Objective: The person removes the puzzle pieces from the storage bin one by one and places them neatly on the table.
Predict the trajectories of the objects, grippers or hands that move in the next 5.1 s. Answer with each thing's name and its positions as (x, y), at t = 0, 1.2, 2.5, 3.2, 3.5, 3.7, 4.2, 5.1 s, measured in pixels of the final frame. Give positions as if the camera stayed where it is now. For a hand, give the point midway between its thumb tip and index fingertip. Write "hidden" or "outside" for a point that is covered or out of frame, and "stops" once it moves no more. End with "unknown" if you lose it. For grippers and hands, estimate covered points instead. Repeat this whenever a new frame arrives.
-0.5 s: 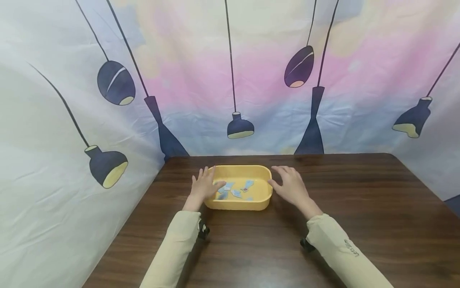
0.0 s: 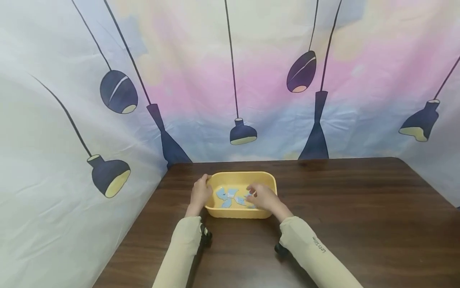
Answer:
narrow light blue puzzle piece: (253, 206) (250, 206) (286, 179) (289, 197) stops
right hand: (240, 195) (243, 210) (286, 180) (288, 198) (289, 199) (288, 195) (258, 179) (231, 202)

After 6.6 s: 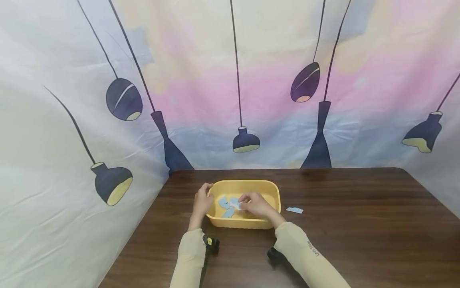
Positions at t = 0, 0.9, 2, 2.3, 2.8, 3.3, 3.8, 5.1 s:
pointed blue puzzle piece with white edge: (238, 206) (277, 186) (307, 207) stops
right hand: (234, 206) (274, 185) (302, 207) (305, 208) (291, 192) (249, 190) (223, 206) (225, 218)

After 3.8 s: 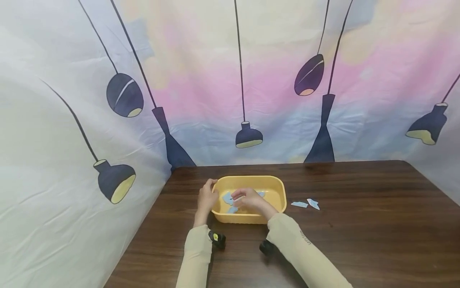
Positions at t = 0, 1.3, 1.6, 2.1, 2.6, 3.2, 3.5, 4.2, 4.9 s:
broad jagged light blue puzzle piece: (233, 210) (232, 212) (232, 214) (233, 211) (246, 192) (289, 181) (308, 180) (322, 192) (323, 199)
right hand: (228, 202) (229, 215) (230, 215) (229, 212) (244, 191) (288, 181) (307, 180) (321, 192) (323, 200)

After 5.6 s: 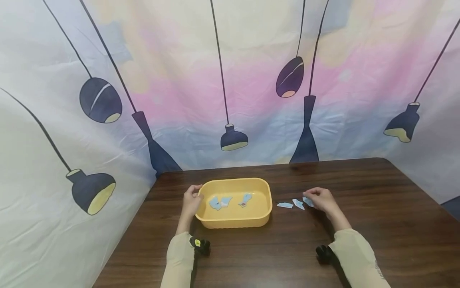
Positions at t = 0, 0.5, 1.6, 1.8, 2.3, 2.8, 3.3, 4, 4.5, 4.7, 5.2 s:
long blue puzzle piece with red mark: (246, 199) (246, 199) (244, 202) (244, 202) (243, 201) (242, 202) (241, 201) (235, 193) (237, 188) (242, 185) (278, 182)
right hand: (300, 195) (255, 183) (240, 194) (238, 195) (239, 203) (238, 205) (240, 204) (232, 196) (236, 189) (240, 187) (276, 184)

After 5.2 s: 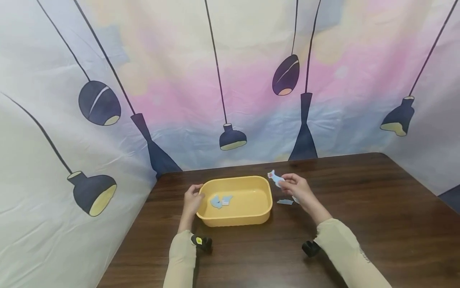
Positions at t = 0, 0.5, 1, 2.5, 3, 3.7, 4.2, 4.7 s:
long blue puzzle piece with red mark: (277, 179) (312, 187) (320, 194) (321, 198) stops
squarish blue puzzle piece with white strip: (227, 200) (227, 200) (227, 200) (227, 200) (227, 200) (226, 202) (229, 201) (234, 192)
right hand: (275, 181) (311, 188) (320, 196) (237, 185) (220, 193) (219, 201) (223, 201) (228, 192)

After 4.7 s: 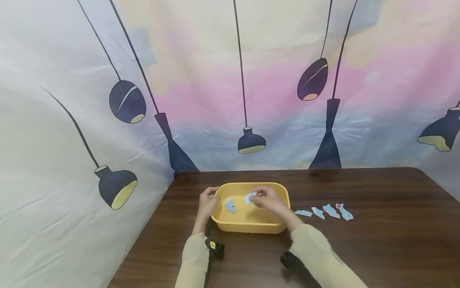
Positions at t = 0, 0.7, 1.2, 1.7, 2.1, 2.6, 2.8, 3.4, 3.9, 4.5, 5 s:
squarish blue puzzle piece with white strip: (251, 198) (331, 186) (357, 196) (361, 207) (359, 211) stops
right hand: (245, 197) (325, 185) (354, 195) (358, 205) (360, 209) (361, 205) (347, 196) (257, 192) (222, 199) (223, 204) (226, 210)

